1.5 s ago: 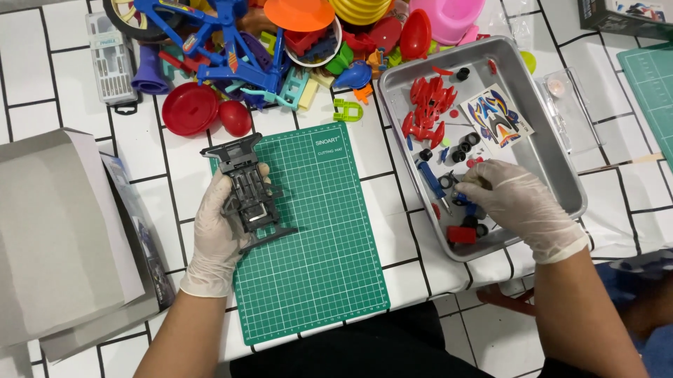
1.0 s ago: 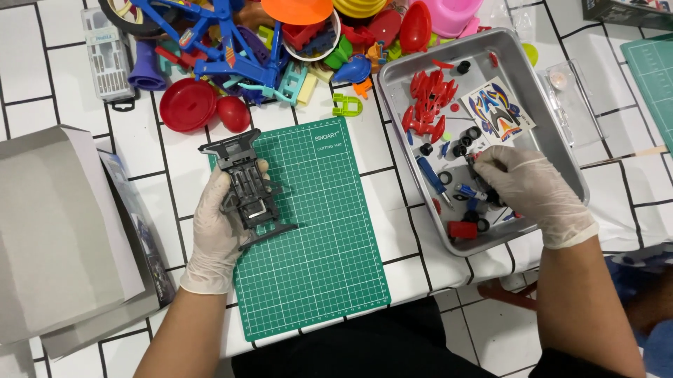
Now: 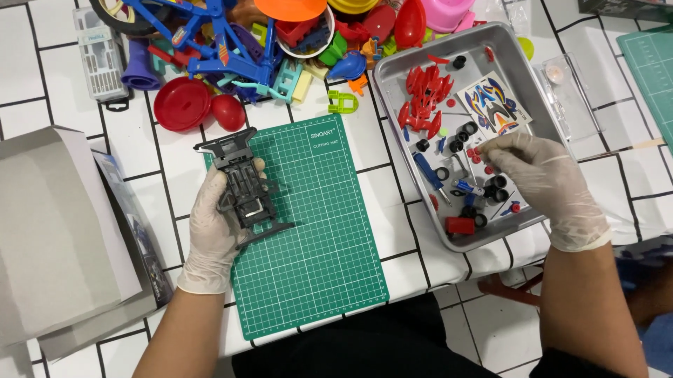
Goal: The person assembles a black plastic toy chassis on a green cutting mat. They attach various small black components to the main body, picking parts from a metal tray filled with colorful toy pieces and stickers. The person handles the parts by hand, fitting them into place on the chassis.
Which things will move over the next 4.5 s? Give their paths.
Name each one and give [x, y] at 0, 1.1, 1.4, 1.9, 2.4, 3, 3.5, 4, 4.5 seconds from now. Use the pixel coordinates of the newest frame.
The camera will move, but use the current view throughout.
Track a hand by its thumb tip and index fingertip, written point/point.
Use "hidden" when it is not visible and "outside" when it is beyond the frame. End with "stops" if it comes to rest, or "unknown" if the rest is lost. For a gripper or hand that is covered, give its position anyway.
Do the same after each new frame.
black plastic toy chassis: [245, 189] [246, 187] [249, 187] [266, 190] [273, 193] [279, 195] stops
left hand: [220, 174]/[242, 152] [223, 174]/[242, 151] [227, 173]/[244, 150] [246, 178]/[248, 163] [261, 177]/[264, 166] [266, 181]/[248, 166] [270, 182]/[253, 169] stops
right hand: [494, 152]/[485, 154] [485, 186]/[478, 171] [486, 187]/[479, 178] [484, 181]/[479, 170] [499, 164]/[493, 153] [478, 158]/[458, 146] [489, 158]/[481, 144] [458, 155]/[454, 144] [455, 149]/[452, 139]

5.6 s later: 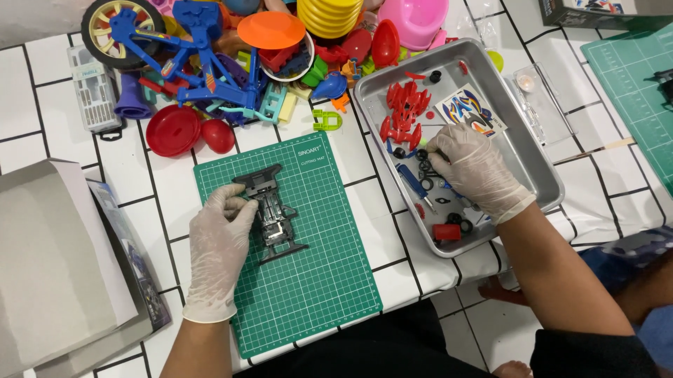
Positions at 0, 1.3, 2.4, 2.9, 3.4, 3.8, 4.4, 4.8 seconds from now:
tiny metal fitting: hidden hidden hidden hidden hidden hidden [361, 178] [275, 210]
left hand: [254, 203]/[244, 189] [252, 204]/[243, 189] [252, 206]/[244, 191] [253, 205]/[245, 191] [252, 205]/[245, 191] [252, 205]/[245, 191] [287, 222]/[280, 203] [283, 230]/[270, 213]
right hand: [430, 156]/[433, 152] [438, 157]/[433, 148] [439, 149]/[431, 144] [433, 157]/[424, 150] [434, 156]/[423, 150] [428, 150]/[418, 145] [362, 186]/[357, 170] [284, 220]/[278, 205]

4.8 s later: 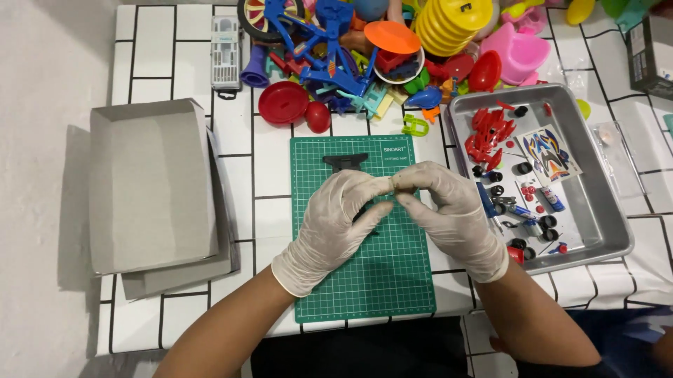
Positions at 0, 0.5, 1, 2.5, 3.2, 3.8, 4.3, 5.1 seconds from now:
tiny metal fitting: [391, 184] [354, 182] [353, 182] hidden hidden [351, 184] [351, 187] [366, 199]
left hand: [395, 203]/[393, 184] [357, 185]/[356, 179] [352, 186]/[353, 183] [344, 176]/[343, 162] [346, 179]/[345, 165] [348, 181]/[348, 164] [351, 183]/[350, 163] [342, 200]/[329, 197]
right hand: [393, 196]/[393, 181] [357, 182]/[357, 165] [352, 188]/[353, 178] [377, 171]/[373, 170] [383, 166]/[380, 178] [354, 189]/[355, 178] [353, 186]/[353, 182] [368, 194]/[367, 196]

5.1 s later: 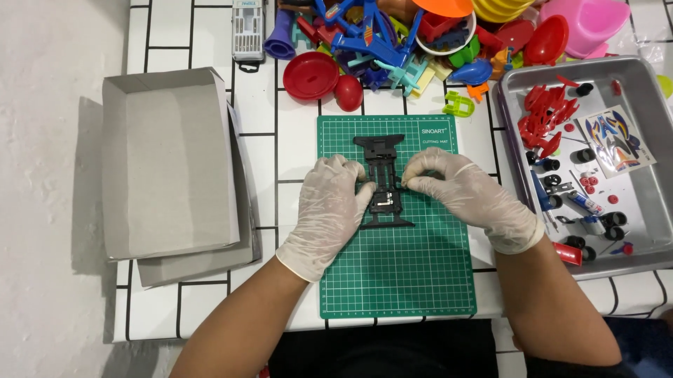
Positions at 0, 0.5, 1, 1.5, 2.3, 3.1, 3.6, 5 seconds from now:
black plastic toy chassis: [383, 182] [386, 175] [390, 173] [392, 173] [388, 169] [391, 171] stops
left hand: [374, 187]/[360, 183] [377, 178]/[365, 175] [381, 174]/[375, 173] [385, 173]/[378, 172] [380, 170]/[375, 168] [380, 170]/[376, 169] stops
right hand: [405, 181]/[403, 183] [401, 181]/[400, 184] [404, 181]/[403, 178] [392, 189]/[394, 185] [391, 180]/[393, 180] [394, 180]/[390, 172] [389, 189]/[387, 178] [393, 186]/[390, 179]

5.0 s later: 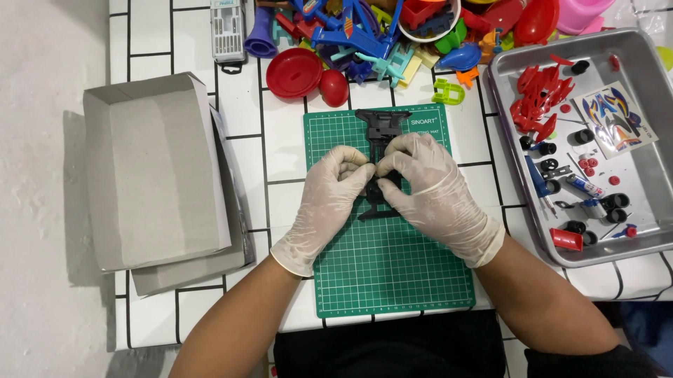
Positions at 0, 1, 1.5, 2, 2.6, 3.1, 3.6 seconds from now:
black plastic toy chassis: [383, 165] [369, 151] [366, 145] [367, 144] [370, 145] [353, 158] [351, 158]
left hand: [373, 166]/[369, 164] [354, 153]/[350, 152] [351, 146]/[346, 145] [352, 145]/[347, 144] [337, 138]/[348, 140] [338, 135]/[377, 129] [330, 137]/[375, 130]
right hand: [382, 180]/[379, 173] [417, 139]/[410, 117] [399, 136]/[395, 138] [395, 141]/[386, 147] [393, 145]/[387, 157] [376, 155]/[373, 172] [398, 144]/[401, 154]

